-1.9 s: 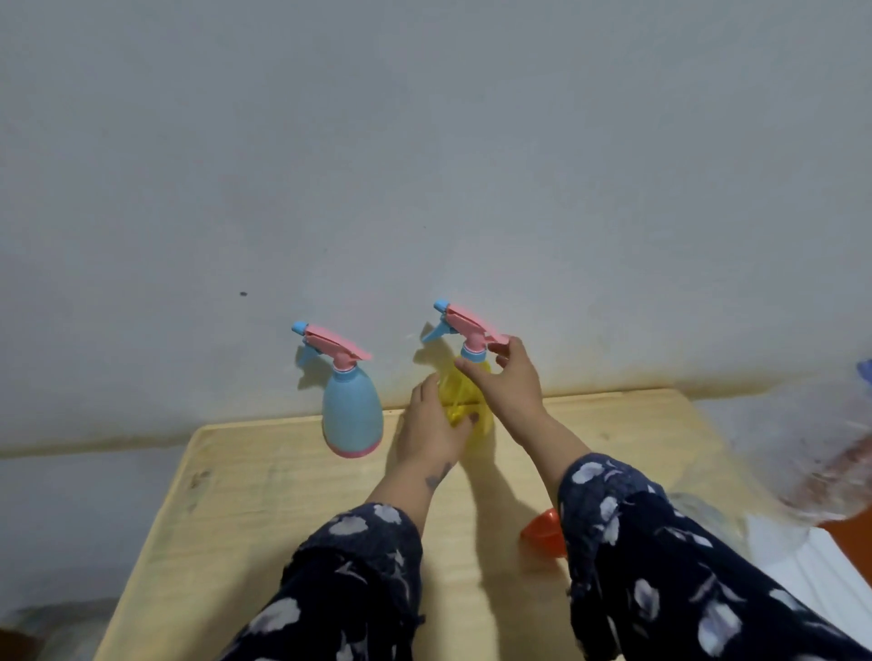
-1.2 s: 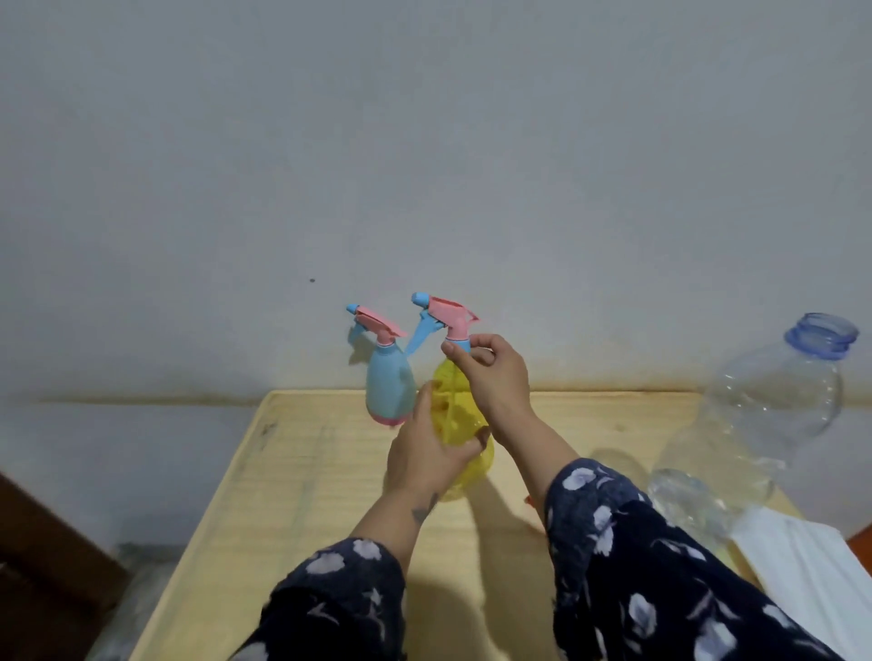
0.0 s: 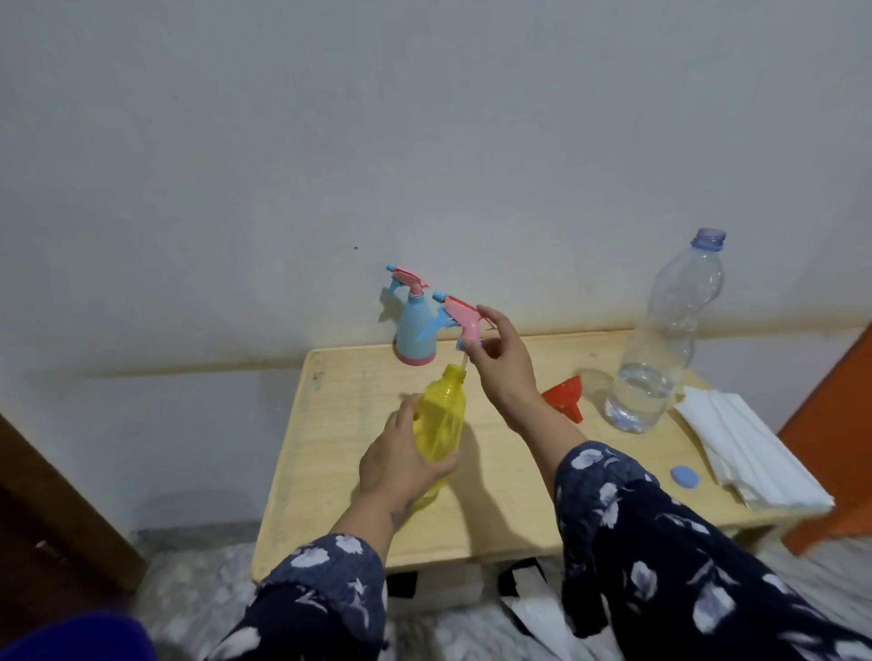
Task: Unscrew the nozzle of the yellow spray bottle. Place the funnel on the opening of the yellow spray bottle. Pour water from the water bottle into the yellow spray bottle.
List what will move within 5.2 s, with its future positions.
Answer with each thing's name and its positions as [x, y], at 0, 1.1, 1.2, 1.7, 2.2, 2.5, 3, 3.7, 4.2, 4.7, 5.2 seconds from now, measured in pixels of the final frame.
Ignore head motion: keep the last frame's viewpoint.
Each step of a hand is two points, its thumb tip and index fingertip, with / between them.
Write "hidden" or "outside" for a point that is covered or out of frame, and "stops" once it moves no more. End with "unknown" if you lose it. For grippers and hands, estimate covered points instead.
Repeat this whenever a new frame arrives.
yellow spray bottle: [437, 429] [445, 369] [449, 366] [463, 389] [464, 396] [462, 400] [456, 408] stops
pink and blue spray nozzle with tube: [462, 316] [535, 426] stops
red funnel: [564, 397] [564, 397] [564, 397] [557, 396] [488, 312] [470, 318] [458, 342] stops
clear plastic water bottle: [665, 334] [665, 334] [665, 334] [665, 334] [665, 334] [665, 334] [665, 334] [669, 328] [660, 323] [591, 333] [608, 362]
left hand: [458, 450]/[417, 391] [470, 382]/[422, 344] [473, 379]/[426, 343] [488, 401]/[443, 366] [491, 417]/[442, 374] [491, 422]/[434, 381] [476, 425]/[431, 378] [474, 430]/[431, 387] [472, 430]/[432, 388] [483, 427]/[439, 391] [476, 427]/[433, 387]
right hand: [464, 340]/[472, 306] [553, 422]/[552, 419] [553, 425]/[552, 419] [548, 392]/[579, 366] [483, 305]/[517, 292] [461, 323]/[499, 301] [443, 363]/[485, 324] [634, 386]/[695, 349] [636, 349]/[703, 313] [597, 354]/[612, 285] [617, 378]/[586, 315]

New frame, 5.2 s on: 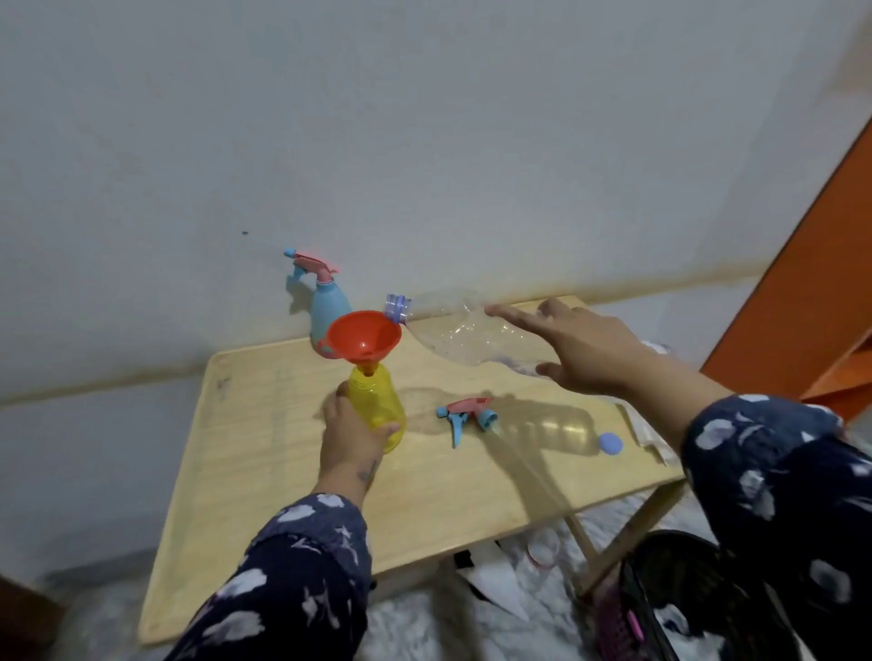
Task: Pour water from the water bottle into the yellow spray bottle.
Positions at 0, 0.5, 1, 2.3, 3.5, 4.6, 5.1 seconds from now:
clear plastic water bottle: [525, 341] [537, 325] [538, 308] [505, 317] [587, 284] [575, 282] [575, 282]
right hand: [533, 358]/[493, 295] [546, 334]/[495, 287] [558, 302]/[492, 268] [525, 338]/[489, 275] [549, 319]/[609, 276] [345, 363]/[395, 302] [352, 342]/[389, 290]

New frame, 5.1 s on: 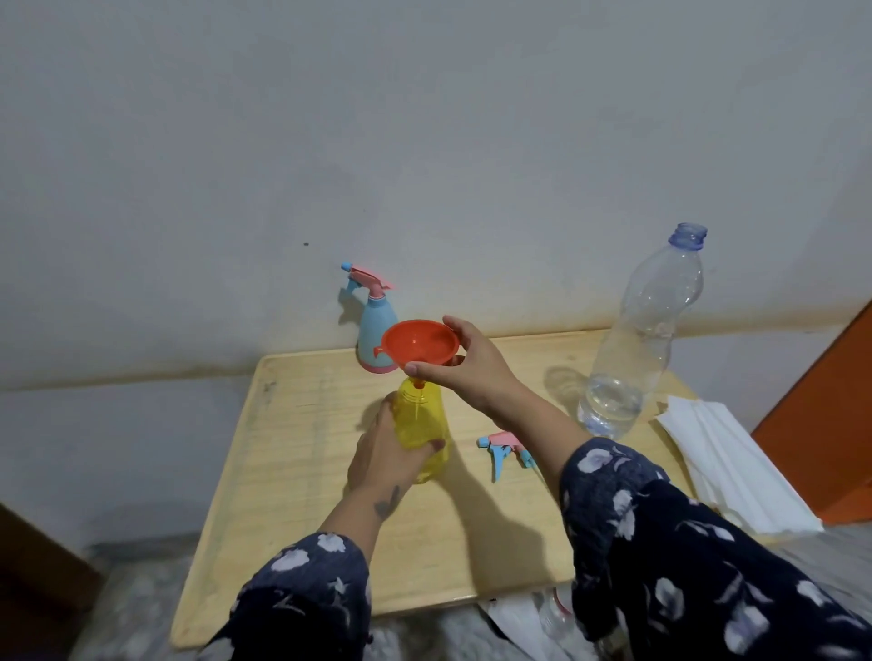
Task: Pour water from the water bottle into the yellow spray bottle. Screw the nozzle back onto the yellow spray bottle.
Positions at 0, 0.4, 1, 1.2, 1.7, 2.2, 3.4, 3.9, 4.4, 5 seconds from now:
yellow spray bottle: [421, 428] [428, 424] [423, 433] [418, 440] [425, 422] [425, 402] [429, 434] [436, 427] [465, 372] [462, 386]
pink and blue spray nozzle with tube: [505, 443] [505, 443] [505, 443] [505, 443] [505, 443] [505, 443] [508, 258] [506, 219] [479, 261] [478, 280]
red funnel: [418, 346] [430, 332] [424, 341] [418, 343] [515, 346] [539, 388] [534, 395] stops
left hand: [445, 436]/[395, 392] [458, 431]/[406, 385] [452, 443]/[398, 393] [448, 450]/[394, 398] [456, 437]/[409, 387] [455, 409]/[405, 373] [453, 448]/[414, 393] [462, 440]/[423, 381] [492, 375]/[450, 333] [481, 385]/[461, 346]
right hand: [405, 367]/[443, 315] [418, 358]/[455, 300] [409, 369]/[448, 305] [400, 371]/[446, 306] [499, 333]/[543, 320] [518, 383]/[556, 375] [498, 266]/[518, 257] [495, 230]/[519, 216] [468, 273]/[489, 259] [460, 295]/[464, 258]

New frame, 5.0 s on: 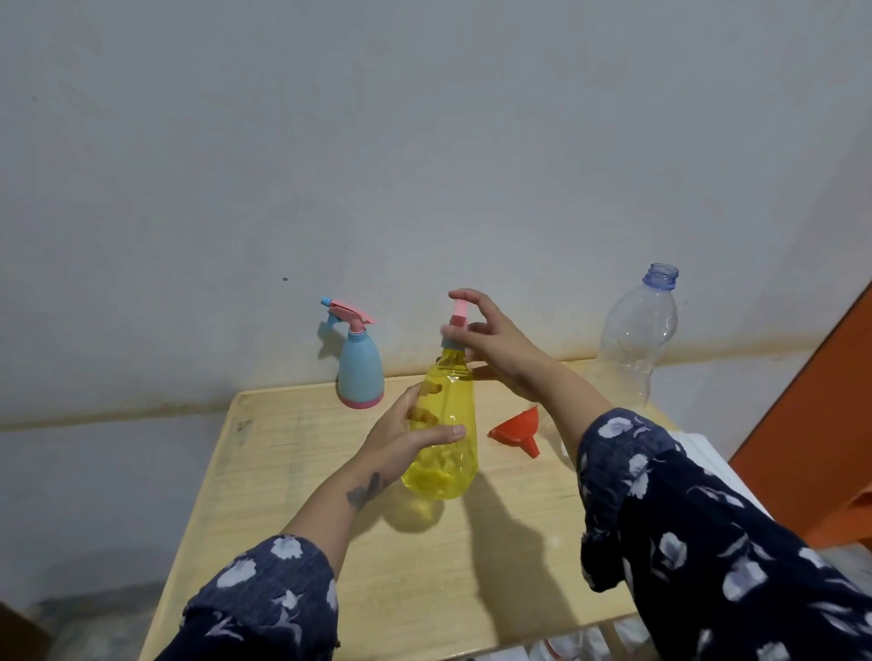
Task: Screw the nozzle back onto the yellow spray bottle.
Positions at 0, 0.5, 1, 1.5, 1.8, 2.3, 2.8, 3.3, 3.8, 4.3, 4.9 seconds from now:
yellow spray bottle: [444, 428] [436, 424] [432, 428] [434, 440] [431, 464] [535, 653] outside outside outside [475, 539] [428, 382]
pink and blue spray nozzle with tube: [459, 319] [455, 321] [451, 325] [451, 337] [432, 355] [532, 499] [612, 617] outside [500, 608] [456, 424] [420, 308]
left hand: [463, 427]/[442, 385] [468, 426]/[428, 379] [463, 430]/[417, 384] [465, 450]/[419, 393] [468, 460]/[417, 426] [457, 575]/[440, 565] [396, 620]/[384, 587] outside outside/[442, 646] [517, 571]/[452, 514] [441, 399]/[413, 367]
right hand: [441, 335]/[445, 297] [436, 347]/[442, 298] [420, 342]/[440, 297] [427, 358]/[436, 305] [413, 377]/[421, 317] [505, 478]/[505, 462] [571, 583]/[565, 580] [456, 658]/[445, 645] [461, 563]/[444, 540] [442, 527]/[478, 457] [417, 371]/[435, 338]

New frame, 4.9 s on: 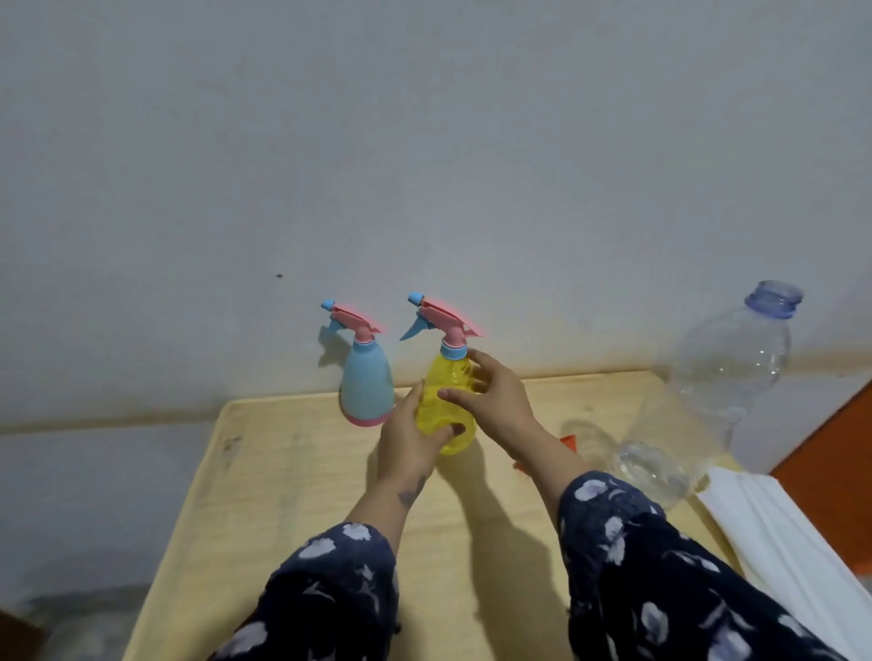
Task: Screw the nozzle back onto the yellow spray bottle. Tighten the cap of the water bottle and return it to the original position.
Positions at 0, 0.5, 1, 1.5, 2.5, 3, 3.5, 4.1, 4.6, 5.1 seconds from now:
yellow spray bottle: [447, 403] [446, 375] stops
clear plastic water bottle: [708, 398] [708, 398] [708, 398] [708, 398] [691, 405] [688, 404] [685, 403] [686, 406] [700, 405] [694, 400]
blue bottle cap: [717, 609] [717, 609] [717, 609] [717, 609] [834, 313] [786, 294] [782, 292] [799, 301] [774, 295] [771, 292]
left hand: [463, 427]/[430, 384] [454, 392]/[426, 356] [444, 413]/[418, 374] [656, 428]/[601, 387] [730, 421]/[665, 363] [724, 420]/[661, 358] [720, 420]/[662, 361] [727, 421]/[663, 363] [589, 500]/[611, 440] [554, 447]/[583, 419]
right hand: [436, 395]/[458, 352] [441, 365]/[456, 337] [466, 387]/[480, 357] [668, 540]/[643, 513] [828, 314]/[812, 278] [777, 289]/[744, 274] [756, 284]/[732, 277] [738, 283]/[775, 295] [654, 440]/[750, 378] [637, 442]/[725, 401]

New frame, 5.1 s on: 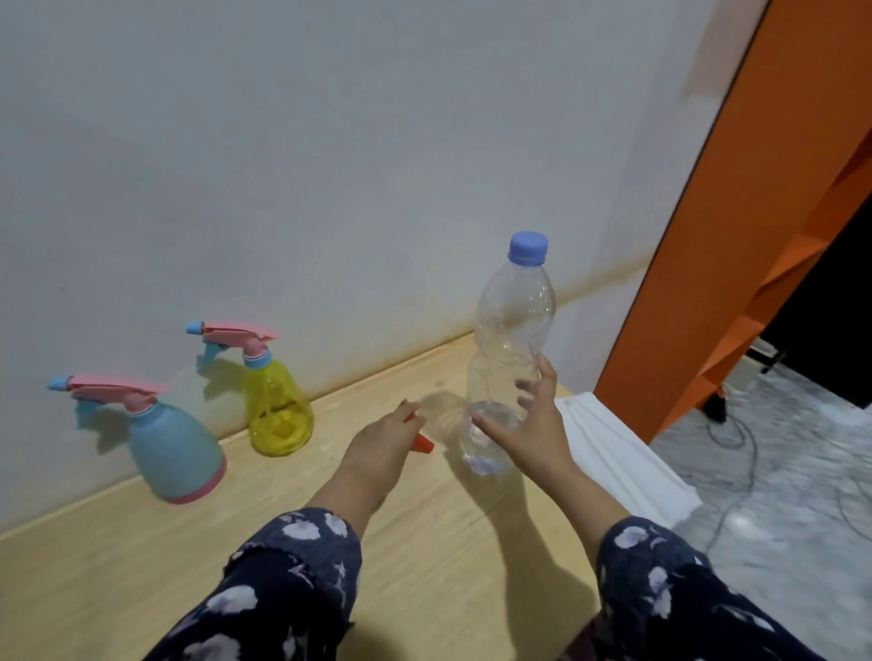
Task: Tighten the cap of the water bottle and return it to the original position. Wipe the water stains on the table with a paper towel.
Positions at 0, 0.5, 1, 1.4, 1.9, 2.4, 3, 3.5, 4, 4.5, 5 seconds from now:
red funnel: [416, 440] [432, 364] [445, 347] [443, 353] [439, 359] stops
clear plastic water bottle: [507, 357] [503, 293] [478, 259] stops
blue bottle cap: [529, 248] [528, 191] [493, 175] stops
white paper towel sheet: [627, 458] [627, 458] [627, 458] [627, 458] [627, 458] [627, 458] [627, 458] [627, 458] [659, 455] [629, 452] [563, 476]
left hand: [406, 442]/[427, 403] [439, 380]/[415, 344] [446, 361]/[420, 338] [443, 360]/[418, 340] [454, 391]/[430, 370] [578, 465]/[562, 436] [613, 467]/[589, 450] [614, 461]/[601, 464] [598, 458]/[591, 457] [547, 441]/[561, 421] [513, 416]/[519, 394]
right hand: [470, 415]/[530, 350] [475, 344]/[521, 289] [469, 312]/[494, 260] [465, 313]/[493, 257] [504, 349]/[518, 308] [638, 462]/[628, 446] [648, 446]/[646, 436] [643, 461]/[628, 447] [655, 479]/[615, 443] [632, 476]/[604, 459] [541, 406]/[536, 382]

